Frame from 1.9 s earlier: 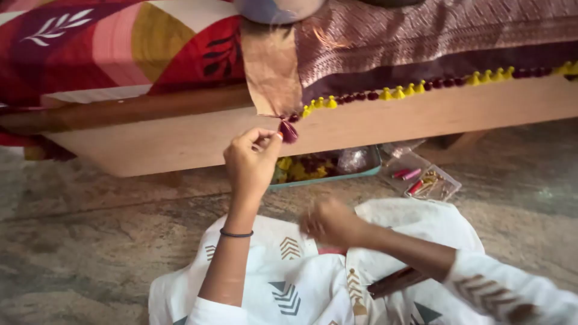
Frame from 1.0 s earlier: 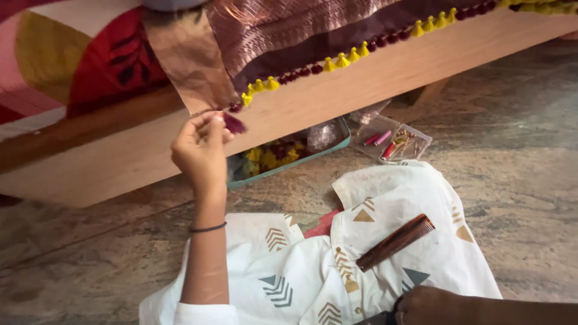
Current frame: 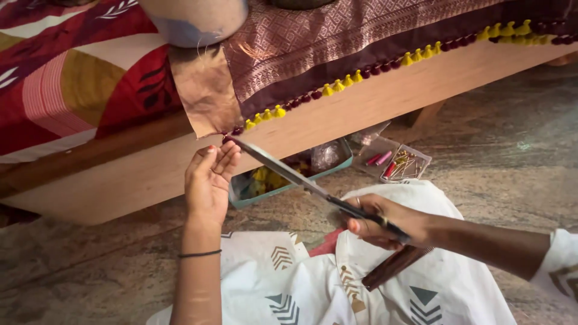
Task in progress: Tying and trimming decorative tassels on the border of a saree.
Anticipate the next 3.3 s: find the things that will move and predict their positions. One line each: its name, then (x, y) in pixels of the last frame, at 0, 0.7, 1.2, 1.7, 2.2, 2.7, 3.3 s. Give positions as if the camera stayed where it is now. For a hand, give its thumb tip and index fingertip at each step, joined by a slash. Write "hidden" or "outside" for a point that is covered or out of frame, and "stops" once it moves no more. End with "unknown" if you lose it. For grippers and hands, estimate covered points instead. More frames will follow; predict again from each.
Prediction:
large black-handled scissors: (323, 194) (301, 180) (308, 182) (332, 163) (329, 128) (313, 129) (308, 126)
maroon tassel: (229, 140) (226, 138) (237, 136) (239, 148) (245, 149) (250, 153) (251, 151)
left hand: (211, 150)/(215, 148) (215, 146)/(216, 146) (218, 146)/(217, 145) (228, 134)/(237, 137) (239, 135)/(251, 139) (244, 145)/(254, 145) (244, 142)/(254, 143)
right hand: (349, 228)/(359, 230) (325, 202)/(339, 208) (329, 205)/(344, 213) (354, 189)/(371, 191) (354, 162)/(366, 143) (337, 161)/(348, 138) (337, 158)/(349, 138)

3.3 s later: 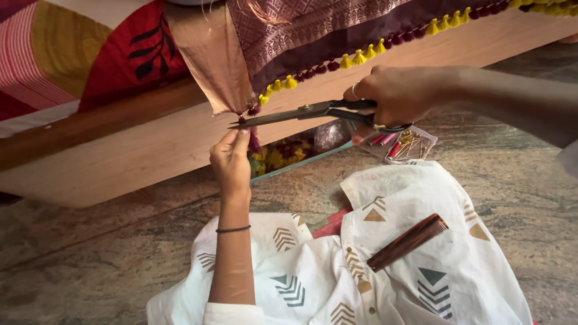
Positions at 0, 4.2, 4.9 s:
maroon tassel: (253, 138) (231, 123) (220, 134)
left hand: (245, 128)/(256, 129) (197, 110)/(227, 100) (196, 129)/(215, 124)

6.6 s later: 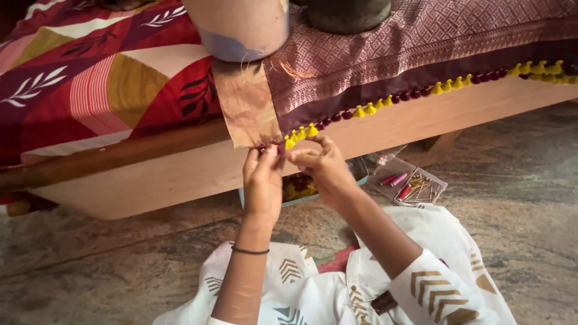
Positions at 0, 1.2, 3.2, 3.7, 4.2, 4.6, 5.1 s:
long maroon thread bundle: hidden hidden outside outside (510, 167) (465, 215) (346, 233)
maroon tassel: (266, 148) (266, 134) hidden hidden (257, 133) stops
right hand: (298, 154)/(306, 135) (440, 73)/(429, 78) outside outside outside (514, 108)/(515, 109) (432, 185)/(427, 179)

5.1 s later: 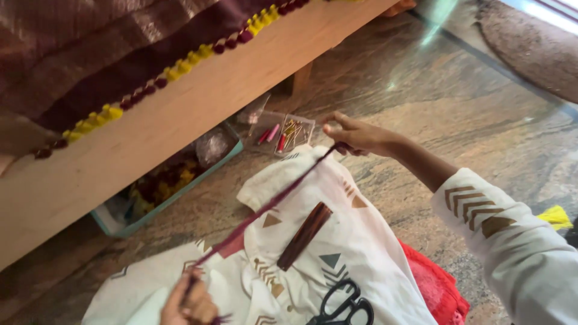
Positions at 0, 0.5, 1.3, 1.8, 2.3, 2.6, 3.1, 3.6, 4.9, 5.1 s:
brown comb: (304, 236) (304, 236) (304, 236) (304, 236) (304, 236) (304, 236) (298, 232) (336, 150) (342, 251) (342, 251)
long maroon thread bundle: (266, 208) (248, 227) (180, 285) (227, 266) (229, 259) (251, 253) (253, 248) (263, 235) (265, 221) (265, 214)
left hand: (183, 277)/(193, 278) (137, 305)/(143, 304) unknown
right hand: (326, 130)/(322, 126) (344, 160)/(338, 162) (300, 201)/(295, 204) (306, 177)/(302, 178) (316, 158)/(312, 159) (323, 147)/(322, 144) (295, 238)/(294, 236) (335, 164)/(340, 162) (322, 164)/(318, 161) (319, 151)/(318, 150)

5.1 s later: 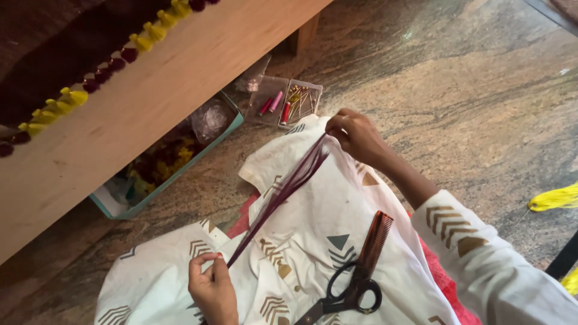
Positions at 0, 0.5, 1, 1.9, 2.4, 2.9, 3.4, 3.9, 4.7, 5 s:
brown comb: (370, 253) (370, 253) (370, 253) (370, 253) (370, 253) (370, 253) (358, 243) (356, 172) (352, 138) (346, 134)
long maroon thread bundle: (274, 204) (255, 227) (261, 219) (253, 244) (248, 261) (252, 259) (276, 222) (284, 219) (271, 219) (271, 219)
left hand: (218, 259)/(215, 258) (219, 261)/(215, 262) (221, 270)/(216, 270) (223, 280)/(218, 281) (235, 269)/(231, 268) (229, 266)/(225, 264) (239, 249)/(235, 246) (234, 256)/(230, 254) (217, 274)/(212, 272) (218, 275)/(213, 273)
right hand: (331, 132)/(329, 131) (300, 232)/(293, 233) (290, 177)/(287, 181) (315, 157)/(314, 156) (276, 201)/(268, 183) (317, 183)/(313, 181) (357, 277)/(340, 260) (347, 181)/(341, 170) (353, 153)/(354, 146) (346, 151)/(345, 150)

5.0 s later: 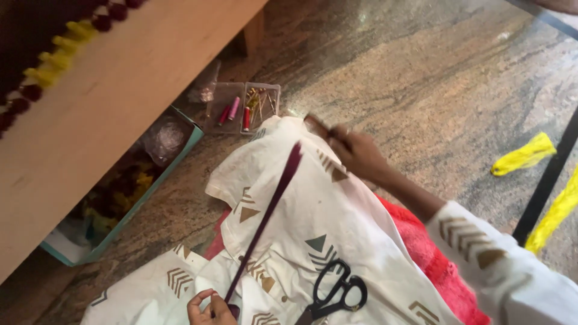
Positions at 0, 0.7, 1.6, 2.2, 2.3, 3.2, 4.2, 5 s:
brown comb: (327, 132) (355, 265) (355, 265) (355, 265) (355, 265) (355, 265) (335, 195) (335, 157)
left hand: (215, 294)/(210, 293) (210, 297)/(205, 296) (212, 300)/(204, 300) (217, 307)/(206, 306) (217, 306)/(208, 306) (225, 272)/(221, 270) (229, 271)/(224, 269) (228, 276)/(222, 275)
right hand: (330, 148)/(327, 147) (313, 153)/(304, 155) (306, 155)/(306, 160) (308, 147)/(308, 155) (309, 147)/(310, 153) (319, 150)/(314, 148) (315, 209)/(312, 200) (324, 161)/(311, 151)

